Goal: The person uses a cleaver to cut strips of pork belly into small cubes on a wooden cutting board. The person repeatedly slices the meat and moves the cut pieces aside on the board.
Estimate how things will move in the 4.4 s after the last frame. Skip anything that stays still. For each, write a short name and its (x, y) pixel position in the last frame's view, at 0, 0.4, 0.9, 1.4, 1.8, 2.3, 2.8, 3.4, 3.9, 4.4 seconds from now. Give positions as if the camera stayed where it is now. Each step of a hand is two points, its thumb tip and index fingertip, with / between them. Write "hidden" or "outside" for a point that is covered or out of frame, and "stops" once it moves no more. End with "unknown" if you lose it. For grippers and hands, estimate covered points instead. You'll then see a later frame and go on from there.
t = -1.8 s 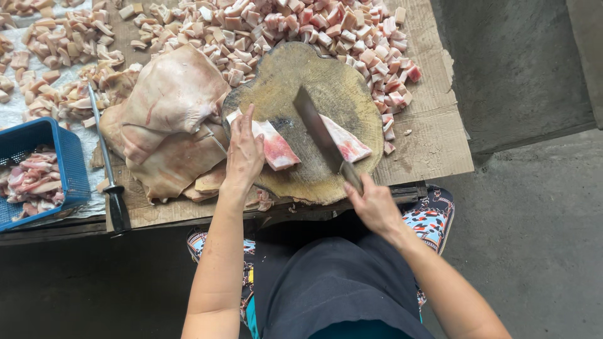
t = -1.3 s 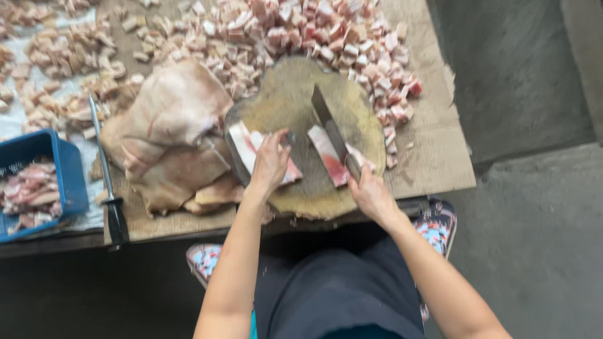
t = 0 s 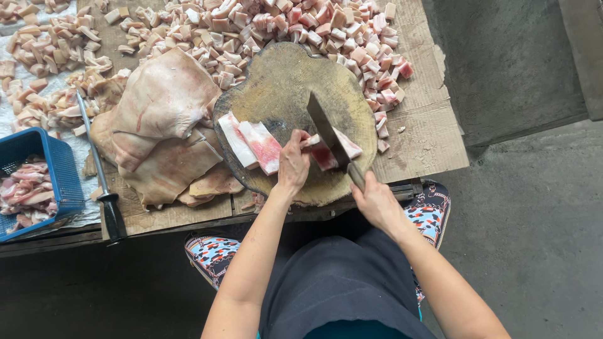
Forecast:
cleaver: (332, 138) (322, 132) (322, 126) (349, 134) (329, 154) (360, 142) (358, 138) (326, 142) (341, 91) (336, 92)
wedge-shaped pork belly piece: (348, 145) (348, 145) (348, 145) (332, 134) (306, 152) (322, 148) (312, 163) (305, 166) (313, 161) (309, 163)
pink and white pork belly strip: (321, 153) (316, 159) (232, 125) (232, 131) (232, 137) stops
left hand: (303, 148)/(306, 138) (309, 164)/(309, 158) (237, 131)/(230, 103) (280, 154)/(271, 141) (303, 160)/(291, 142) (320, 154)/(315, 148) (304, 159)/(296, 153) (296, 161)/(289, 157) (304, 157)/(298, 155) (300, 159)/(296, 155)
right hand: (349, 182)/(363, 177) (341, 179)/(355, 175) (344, 177)/(353, 178) (370, 177)/(382, 170) (361, 195)/(370, 190) (369, 192)/(382, 187) (370, 189)/(379, 186) (345, 184)/(359, 180) (350, 173)/(360, 168) (355, 170)/(363, 168)

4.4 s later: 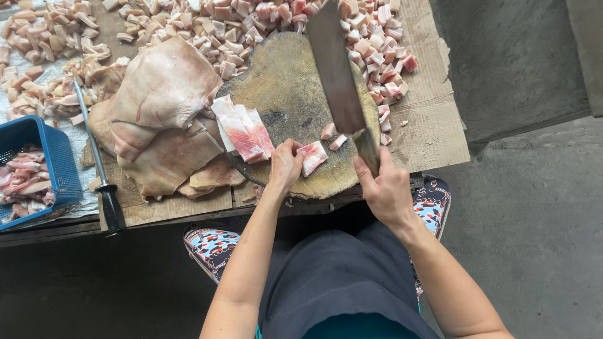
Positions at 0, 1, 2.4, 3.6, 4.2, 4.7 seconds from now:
cleaver: (341, 85) (338, 135) (317, 122) (383, 125) (383, 130) (383, 131)
handful of pork cubes: hidden hidden (334, 135) (343, 140) (146, 158) (194, 109)
left hand: (303, 153)/(298, 149) (305, 154)/(308, 150) (296, 159)/(290, 149) (349, 145)/(353, 137) (182, 127)/(162, 124) (202, 112)/(194, 103)
right hand: (358, 163)/(366, 162) (354, 184)/(367, 178) (335, 182)/(347, 181) (386, 174)/(401, 169) (387, 179)/(402, 176) (384, 177)/(404, 170)

